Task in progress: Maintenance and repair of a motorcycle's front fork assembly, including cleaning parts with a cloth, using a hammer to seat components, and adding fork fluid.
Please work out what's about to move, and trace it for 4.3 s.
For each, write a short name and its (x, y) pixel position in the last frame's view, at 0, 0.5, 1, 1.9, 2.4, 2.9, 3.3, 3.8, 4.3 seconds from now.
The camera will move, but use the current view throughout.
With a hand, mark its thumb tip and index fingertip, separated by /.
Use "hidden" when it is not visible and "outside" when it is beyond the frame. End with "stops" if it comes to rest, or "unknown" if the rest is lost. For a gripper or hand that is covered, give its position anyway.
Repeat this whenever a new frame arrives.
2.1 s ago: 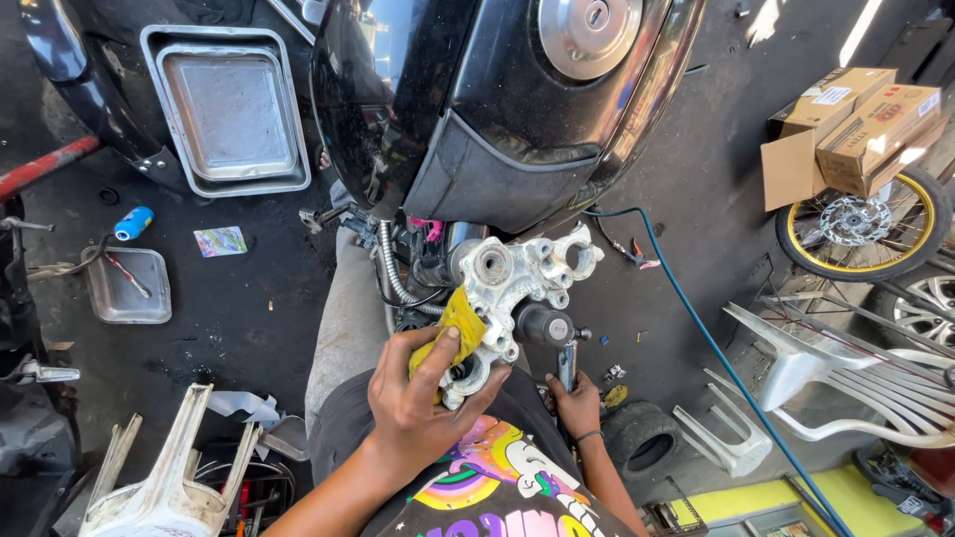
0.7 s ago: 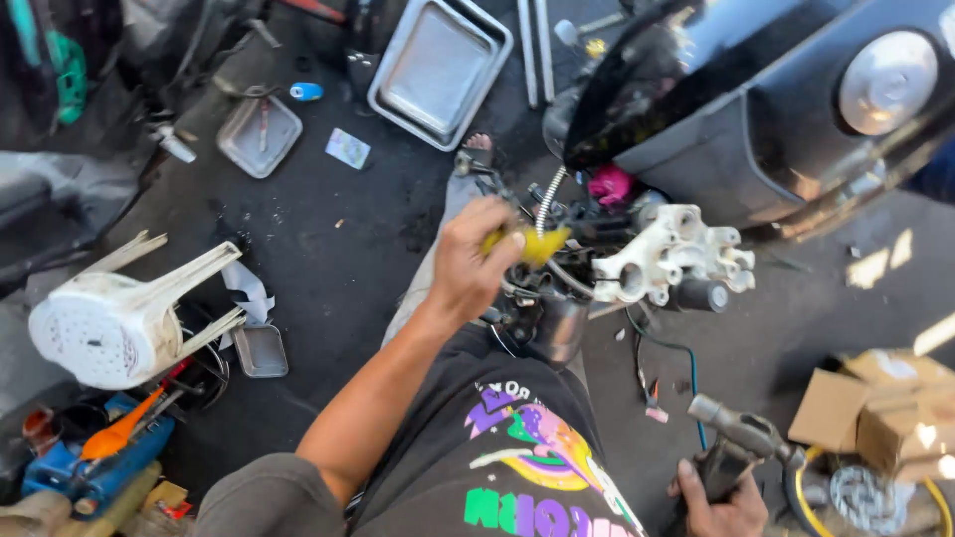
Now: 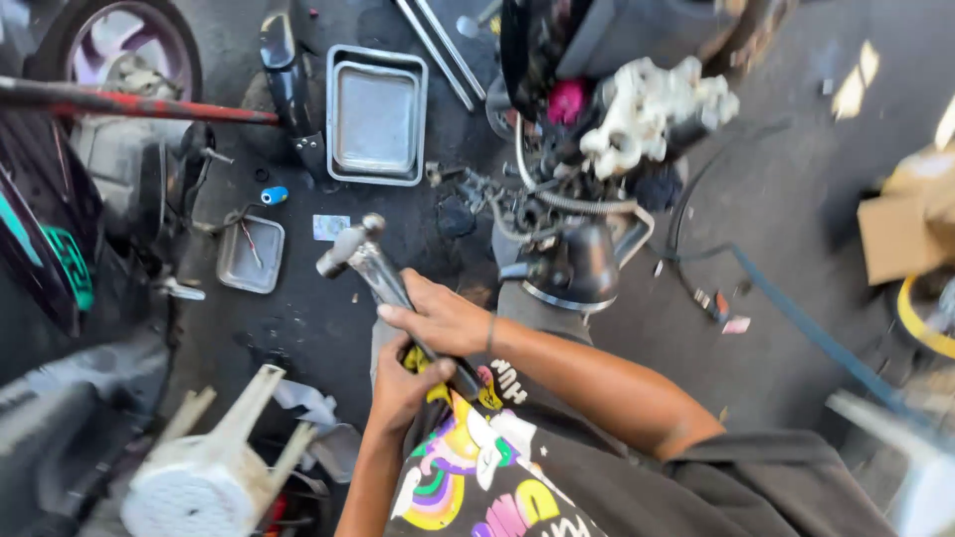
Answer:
ball-peen hammer: (388, 291) (298, 325) (362, 356) (452, 400) hidden hidden hidden outside hidden
dirty yellow cloth: (424, 373) (283, 362) hidden hidden hidden hidden hidden hidden hidden
blue oil bottle with yellow spout: hidden (654, 521) (654, 521) (654, 521) (654, 521) (654, 521) (663, 518) outside outside
small metal socket: hidden (454, 365) (413, 531) outside outside hidden hidden hidden hidden
left hand: (457, 364)/(440, 335) (292, 328)/(296, 333) (281, 361)/(258, 348) (441, 413)/(430, 395) (517, 513)/(502, 506) unknown
right hand: (382, 309)/(400, 298) (445, 356)/(439, 346) (429, 530)/(425, 523) outside outside (638, 534)/outside (648, 517)/(662, 522) outside outside

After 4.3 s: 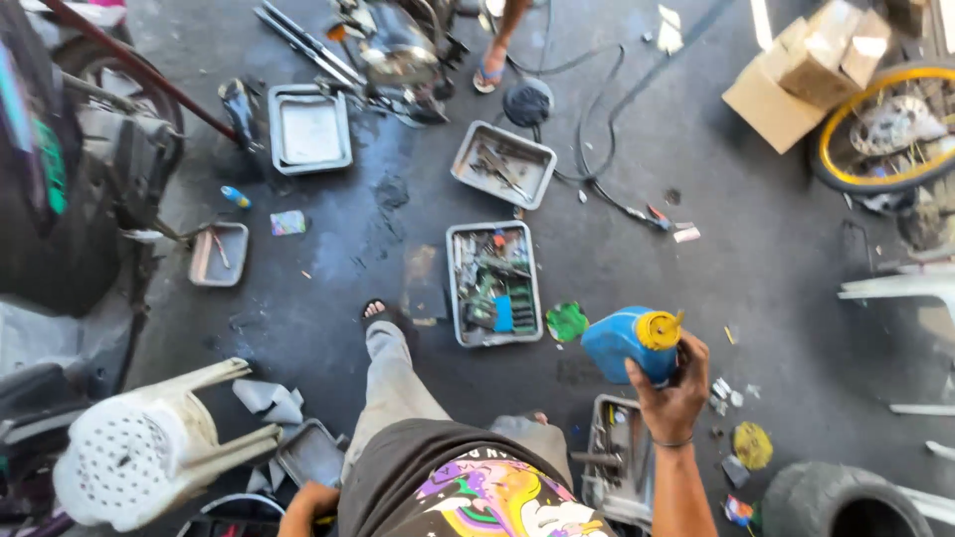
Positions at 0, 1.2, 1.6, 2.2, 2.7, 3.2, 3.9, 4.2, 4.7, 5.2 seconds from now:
ball-peen hammer: hidden (274, 244) (266, 199) (255, 135) (255, 135) (247, 122) stops
dirty yellow cloth: hidden (272, 266) (268, 196) (235, 156) (233, 155) (222, 141) stops
blue oil bottle with yellow spout: (630, 343) outside outside outside outside outside outside stops
left hand: (347, 489)/(336, 495) (285, 256)/(286, 274) (283, 174)/(289, 192) (255, 134)/(245, 157) (253, 136)/(247, 159) (244, 122)/(236, 144) stops
right hand: (634, 365)/(677, 338) outside outside outside outside outside outside stops

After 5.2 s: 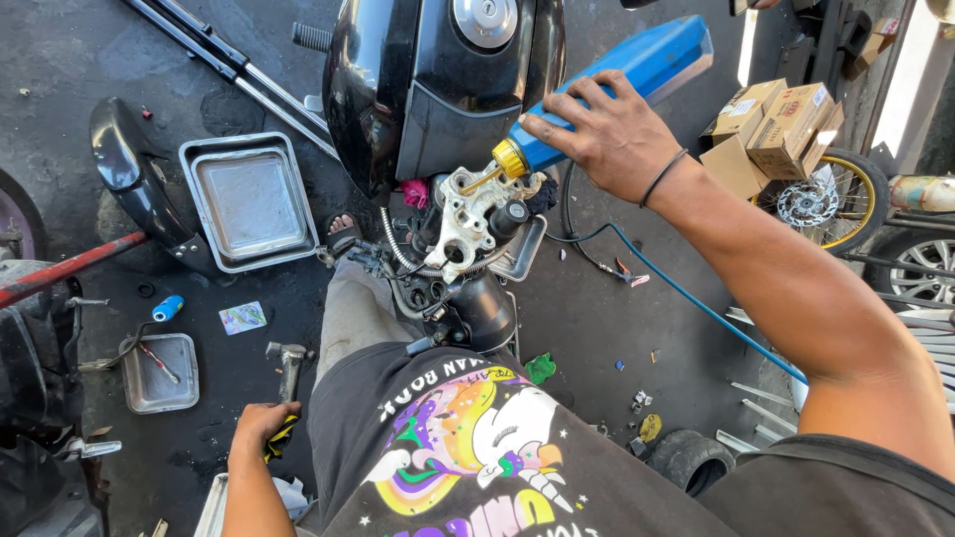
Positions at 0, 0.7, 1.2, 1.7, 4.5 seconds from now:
blue oil bottle with yellow spout: (603, 95) (616, 91) (614, 101) (601, 110) (487, 432)
right hand: (567, 140)/(522, 118) (577, 138)/(533, 114) (576, 135)/(534, 113) (560, 145)/(524, 118) (471, 436)/(467, 459)

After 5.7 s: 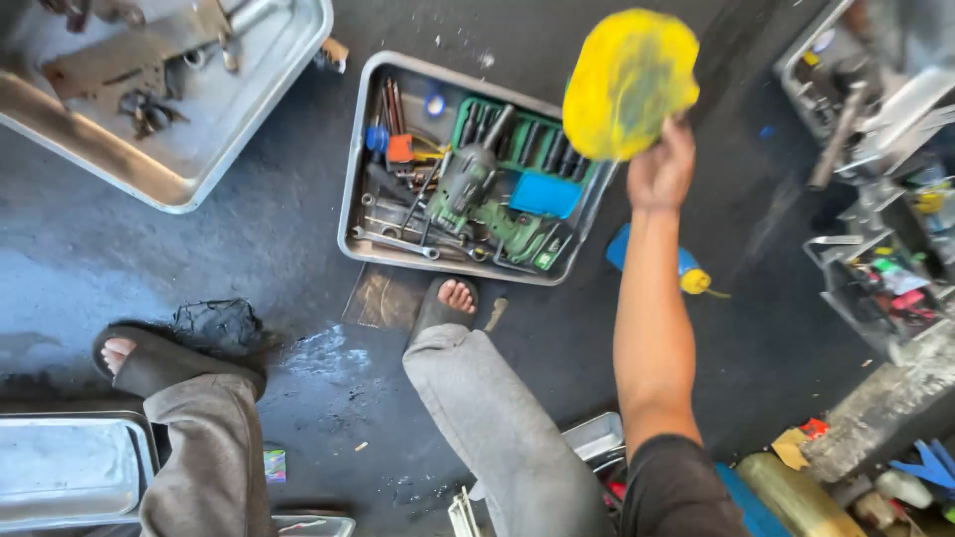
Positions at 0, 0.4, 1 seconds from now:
round green and yellow cloth: (630, 85) (513, 188) (513, 188)
right hand: (670, 118)/(672, 87) (544, 346)/(551, 338) outside

